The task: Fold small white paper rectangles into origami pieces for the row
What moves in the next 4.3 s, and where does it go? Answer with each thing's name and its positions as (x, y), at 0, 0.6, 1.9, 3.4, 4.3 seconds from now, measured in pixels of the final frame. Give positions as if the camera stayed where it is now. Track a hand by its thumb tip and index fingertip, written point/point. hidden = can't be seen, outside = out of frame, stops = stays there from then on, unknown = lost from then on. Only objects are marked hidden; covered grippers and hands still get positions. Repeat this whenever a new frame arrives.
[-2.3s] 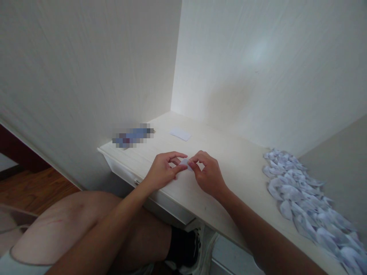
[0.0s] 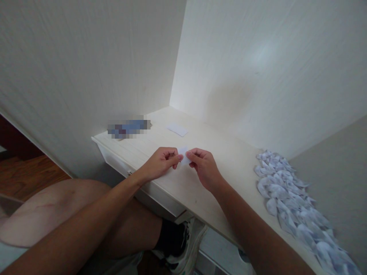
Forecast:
small white folded paper: (183, 156) (181, 158) (183, 154) (181, 157) (180, 162)
left hand: (185, 156)/(175, 166) (180, 150)/(172, 164) (185, 158)/(178, 169) (183, 155)/(184, 148) (184, 155)/(181, 155)
right hand: (185, 153)/(186, 158) (183, 155)/(185, 160) (185, 152)/(186, 158) (186, 149)/(183, 154) (181, 152)/(181, 151)

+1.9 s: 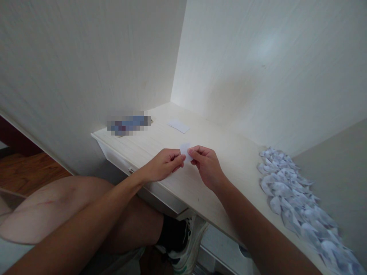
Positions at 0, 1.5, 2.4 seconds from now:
small white folded paper: (185, 151) (184, 155) (182, 160)
left hand: (188, 155)/(181, 167) (185, 152)/(186, 145) (187, 153)/(184, 152)
right hand: (188, 150)/(189, 155) (189, 146)/(186, 151) (184, 150)/(184, 148)

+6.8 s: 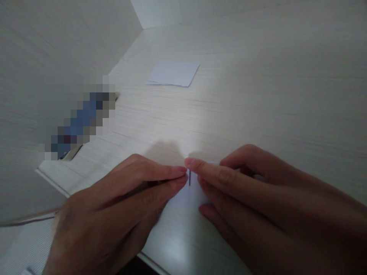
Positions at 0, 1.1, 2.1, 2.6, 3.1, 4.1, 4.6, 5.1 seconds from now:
small white folded paper: (188, 191) (191, 192) (191, 191) (193, 192) (192, 192) (188, 194) (201, 176) (209, 178)
left hand: (160, 194)/(190, 181) (167, 197)/(195, 183) (169, 198)/(196, 181) (170, 198)/(196, 182) (174, 197)/(197, 182) outside/(180, 206) (183, 167)/(181, 161) (194, 184)/(188, 166)
right hand: (211, 185)/(188, 186) (201, 166)/(185, 163) (204, 177)/(184, 167) (194, 163)/(183, 159) (220, 202)/(206, 207) (206, 200)/(195, 174) (207, 194)/(189, 165) (212, 194)/(198, 148)

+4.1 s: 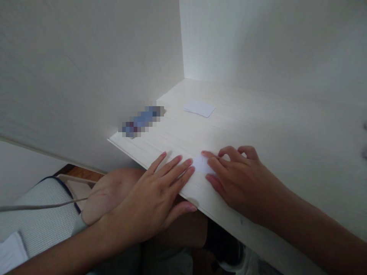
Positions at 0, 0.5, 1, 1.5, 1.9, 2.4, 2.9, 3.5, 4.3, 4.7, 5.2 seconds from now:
small white folded paper: (201, 167) (208, 162) (212, 162) (214, 162) (215, 168) (217, 173) (210, 170) (212, 171) (211, 169) (209, 168) (212, 172)
left hand: (193, 205)/(196, 170) (200, 154)/(198, 154) (205, 163)/(203, 155) (215, 161)/(207, 156) (216, 159)/(210, 158) (211, 174)/(213, 169) (208, 170)/(212, 164) (207, 169)/(212, 164) (209, 174)/(209, 178) (208, 180)/(210, 177) (210, 195)/(216, 170)
right hand: (209, 171)/(205, 160) (210, 170)/(202, 155) (212, 170)/(210, 145) (218, 156)/(218, 143) (217, 155)/(219, 156) (219, 161)/(218, 164) (216, 170)/(210, 167) (220, 173)/(212, 172) (217, 171)/(211, 177) (218, 174)/(211, 177) (219, 181)/(207, 165)

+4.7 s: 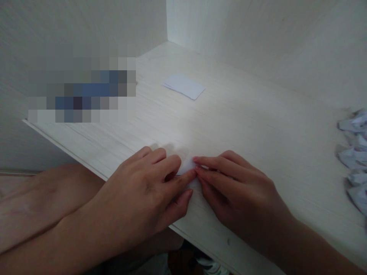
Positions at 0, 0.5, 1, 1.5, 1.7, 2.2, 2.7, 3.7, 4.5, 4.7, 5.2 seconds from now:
small white folded paper: (190, 168) (195, 174) (199, 181) (194, 185) (198, 192) (187, 212) (193, 199) (212, 157) (196, 119) stops
left hand: (188, 186)/(191, 179) (189, 205)/(199, 171) (194, 209)/(195, 170) (190, 199)/(192, 176) (191, 193)/(192, 175) unknown
right hand: (201, 178)/(192, 180) (202, 189)/(189, 164) (208, 211)/(205, 168) (182, 222)/(205, 172) (178, 224)/(204, 175) (161, 229)/(212, 190) (147, 236)/(213, 200) (215, 164)/(220, 167) (189, 121)/(197, 132) (191, 122)/(202, 136) (191, 122)/(201, 133)

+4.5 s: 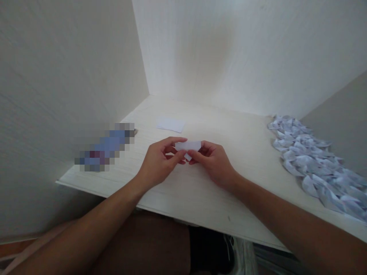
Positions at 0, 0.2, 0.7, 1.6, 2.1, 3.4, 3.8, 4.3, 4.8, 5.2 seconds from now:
small white folded paper: (188, 148) (188, 148) (189, 149) (187, 152) (186, 152) (186, 155) (184, 153) (181, 155) (186, 151) (191, 153)
left hand: (188, 151)/(187, 141) (189, 152)/(186, 139) (188, 153)/(186, 143) (188, 154)/(190, 149) (185, 154)/(185, 149) (188, 154)/(180, 143) (185, 151)/(174, 142) (188, 155)/(181, 144) (186, 153)/(177, 144) (187, 160)/(188, 156)
right hand: (185, 151)/(191, 155) (186, 151)/(194, 157) (186, 151)/(193, 155) (185, 154)/(187, 151) (188, 151)/(187, 153) (185, 155)/(187, 148) (186, 153)/(192, 147) (185, 155)/(189, 150) (191, 148)/(198, 141) (192, 148)/(201, 148)

